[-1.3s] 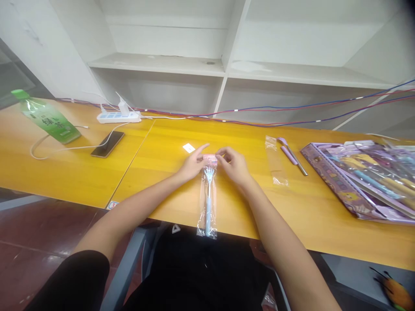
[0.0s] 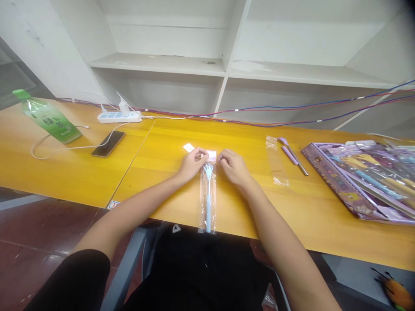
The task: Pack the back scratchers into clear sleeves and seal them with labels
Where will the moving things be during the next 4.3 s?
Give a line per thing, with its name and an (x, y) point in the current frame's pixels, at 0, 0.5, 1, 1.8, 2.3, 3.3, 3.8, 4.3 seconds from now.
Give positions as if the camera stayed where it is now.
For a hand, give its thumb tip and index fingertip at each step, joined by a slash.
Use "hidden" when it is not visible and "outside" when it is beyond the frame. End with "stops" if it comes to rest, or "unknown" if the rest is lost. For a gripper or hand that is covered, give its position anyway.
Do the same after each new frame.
blue back scratcher in clear sleeve with pink label: (208, 193) (209, 195) (209, 195) (210, 195) (211, 194) (210, 192) (218, 183) (383, 165)
left hand: (209, 156)/(207, 156) (212, 158)/(211, 152) (213, 159)/(209, 157) (212, 161)/(209, 156) (209, 162)/(209, 156) (207, 160)/(207, 155) (202, 151)/(201, 150) (209, 161)/(211, 160)
right hand: (222, 159)/(219, 164) (209, 159)/(212, 166) (209, 160)/(213, 167) (212, 160)/(214, 166) (215, 160)/(218, 166) (220, 159)/(216, 165) (220, 192)/(223, 195) outside/(412, 139)

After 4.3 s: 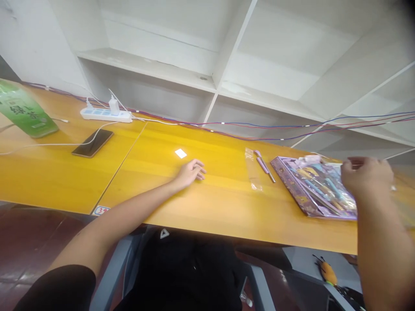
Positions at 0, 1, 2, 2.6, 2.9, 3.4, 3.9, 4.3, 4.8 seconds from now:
purple claw back scratcher with telescopic metal rod: (266, 168) (267, 153) (226, 166) (227, 164) (235, 161) stops
purple back scratcher handle grip: (263, 165) (266, 148) (234, 159) (208, 168) (209, 170) (209, 173) (206, 171) (204, 169) (207, 173)
left hand: (201, 167)/(203, 166) (203, 173)/(205, 175) unknown
right hand: (343, 162)/(339, 159) (262, 155)/(263, 153) (224, 161)/(217, 160) (227, 163)/(222, 161) (234, 160)/(232, 157) stops

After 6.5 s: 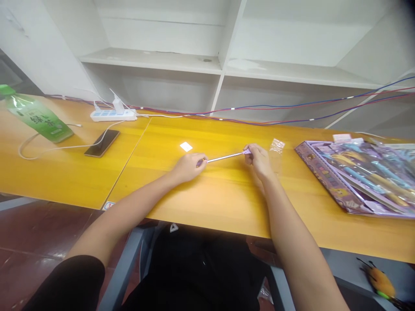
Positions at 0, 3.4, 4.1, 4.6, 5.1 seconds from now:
purple claw back scratcher with telescopic metal rod: (228, 156) (215, 160) (205, 170) (222, 169) (225, 182)
purple back scratcher handle grip: (200, 162) (197, 158) (177, 164) (146, 157) (148, 169)
left hand: (205, 161)/(207, 164) (203, 157)/(200, 157) (200, 170)/(198, 173) (142, 155)/(141, 159) (148, 168)/(145, 171)
right hand: (248, 144)/(245, 150) (215, 163)/(218, 163) (209, 169)/(210, 173) (293, 177)/(301, 187) unknown

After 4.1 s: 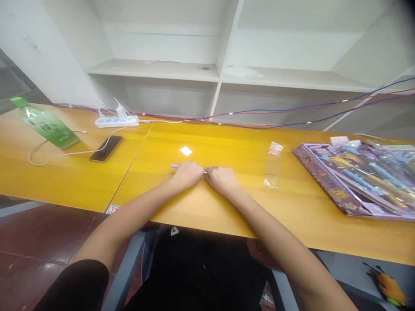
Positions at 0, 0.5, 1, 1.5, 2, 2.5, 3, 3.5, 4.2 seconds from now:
purple claw back scratcher with telescopic metal rod: (205, 173) (221, 173) (224, 185) (229, 184) (208, 194) (207, 195) (229, 189) (229, 203) (231, 187)
purple back scratcher handle grip: (178, 168) (148, 161) (150, 173) (160, 175) (154, 175) (148, 174) (143, 173) (145, 185) (169, 180)
left hand: (200, 173)/(198, 176) (144, 159)/(143, 163) (150, 172)/(147, 175) (164, 179)/(159, 179) (199, 195)/(198, 195) (203, 198)/(199, 197) (151, 174)/(148, 175) (149, 180)/(140, 186) (173, 180)/(169, 182)
right hand: (208, 172)/(210, 176) (292, 180)/(300, 190) unknown

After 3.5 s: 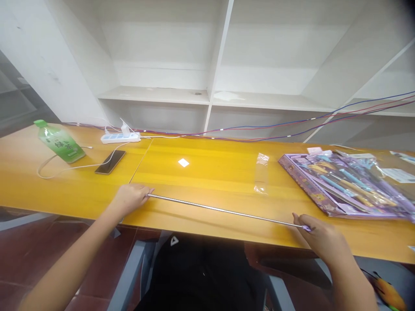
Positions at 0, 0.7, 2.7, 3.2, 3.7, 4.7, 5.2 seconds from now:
purple claw back scratcher with telescopic metal rod: (224, 210) (224, 195) (224, 214) (226, 207) (206, 176) (201, 174) (202, 172)
purple back scratcher handle grip: (147, 195) (169, 190) (149, 202) (150, 192) (179, 176) hidden hidden
empty clear plastic sleeve: (261, 174) (261, 174) (261, 174) (261, 174) (261, 174) (260, 168) (244, 170)
left hand: (151, 191)/(143, 196) (172, 189)/(169, 192) (149, 200)/(147, 203) (152, 189)/(148, 192) (192, 176)/(193, 179) (196, 176)/(194, 179) (197, 175)/(195, 179)

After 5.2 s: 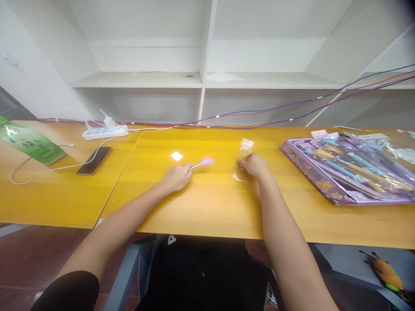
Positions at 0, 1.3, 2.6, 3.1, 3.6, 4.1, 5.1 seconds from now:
purple claw back scratcher with telescopic metal rod: (196, 166) (224, 164) (211, 164) (211, 166) (218, 158) (217, 162) (217, 163)
purple back scratcher handle grip: hidden (237, 185) hidden hidden hidden (221, 185) (217, 188)
empty clear plastic sleeve: (243, 160) (212, 162) (196, 158) (192, 164) (178, 158) (183, 160) (175, 164)
left hand: (192, 169)/(190, 173) (203, 185)/(207, 180) (195, 162)/(198, 164) (191, 166)/(197, 153) (191, 165)/(191, 149) (197, 171)/(192, 149) (196, 176)/(194, 156)
right hand: (238, 161)/(245, 158) (212, 164)/(216, 165) (207, 167)/(207, 167) (202, 170)/(204, 170) (209, 160)/(211, 160) (204, 162)/(207, 157) (204, 167)/(208, 165)

